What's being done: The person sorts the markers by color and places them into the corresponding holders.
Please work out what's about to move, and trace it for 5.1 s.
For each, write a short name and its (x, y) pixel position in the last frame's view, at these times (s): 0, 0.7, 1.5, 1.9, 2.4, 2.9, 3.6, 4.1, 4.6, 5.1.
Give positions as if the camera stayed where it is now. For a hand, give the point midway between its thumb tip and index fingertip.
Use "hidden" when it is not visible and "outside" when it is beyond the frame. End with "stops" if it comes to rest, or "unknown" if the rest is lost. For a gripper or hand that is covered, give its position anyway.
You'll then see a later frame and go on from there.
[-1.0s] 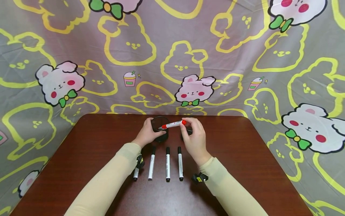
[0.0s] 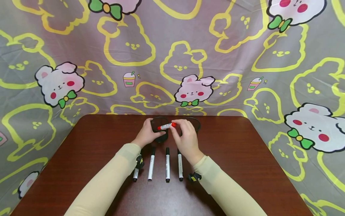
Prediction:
right hand: (170, 124) (167, 124) (166, 126) (166, 126) (165, 126) (165, 126) (169, 123) (172, 125) (175, 126) (179, 127)

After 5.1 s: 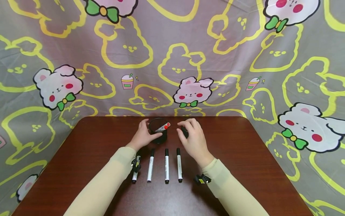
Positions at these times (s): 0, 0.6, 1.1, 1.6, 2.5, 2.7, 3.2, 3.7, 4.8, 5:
left hand: (154, 126) (151, 129) (154, 134) (154, 140) (154, 147) (154, 148) (154, 150) (154, 153) (152, 157) (152, 157)
right hand: (178, 128) (183, 128) (188, 131) (192, 134) (198, 137) (200, 136) (201, 131) (197, 129) (192, 131) (191, 131)

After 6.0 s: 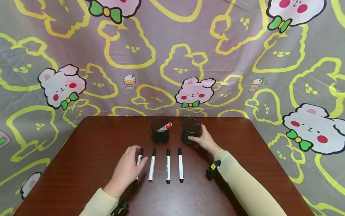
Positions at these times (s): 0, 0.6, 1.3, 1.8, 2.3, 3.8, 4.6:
left hand: (143, 154) (138, 167) (137, 175) (137, 176) (137, 178) (126, 169) (124, 164)

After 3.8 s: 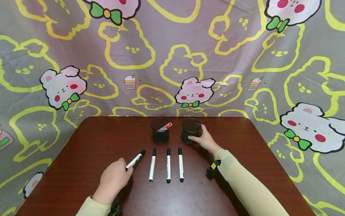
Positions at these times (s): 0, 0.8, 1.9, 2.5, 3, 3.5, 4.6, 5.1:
white marker with black cap and black end: (134, 161) (135, 160) (134, 150) (141, 139) (146, 136) (154, 132) (170, 126) (176, 125)
left hand: (127, 169) (124, 163) (125, 151) (132, 143) (137, 140) (146, 136) (163, 128) (169, 126)

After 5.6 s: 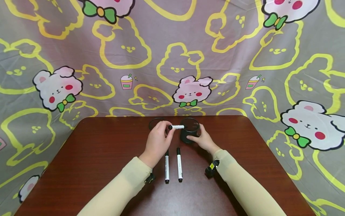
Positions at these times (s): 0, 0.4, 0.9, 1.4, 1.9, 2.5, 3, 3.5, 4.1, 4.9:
white marker with black cap and black end: (178, 127) (179, 128) (181, 127) (183, 127) (185, 127) (187, 128) (188, 129) stops
left hand: (173, 128) (175, 128) (177, 127) (179, 124) (182, 123) (183, 124) (185, 126) (185, 126) stops

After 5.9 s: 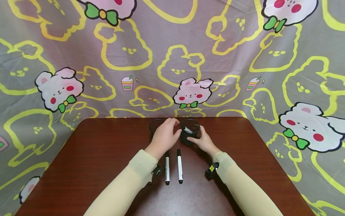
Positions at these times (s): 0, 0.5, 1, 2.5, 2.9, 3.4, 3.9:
left hand: (180, 127) (166, 129) (159, 139) (153, 170) (153, 175) (152, 176) (152, 178)

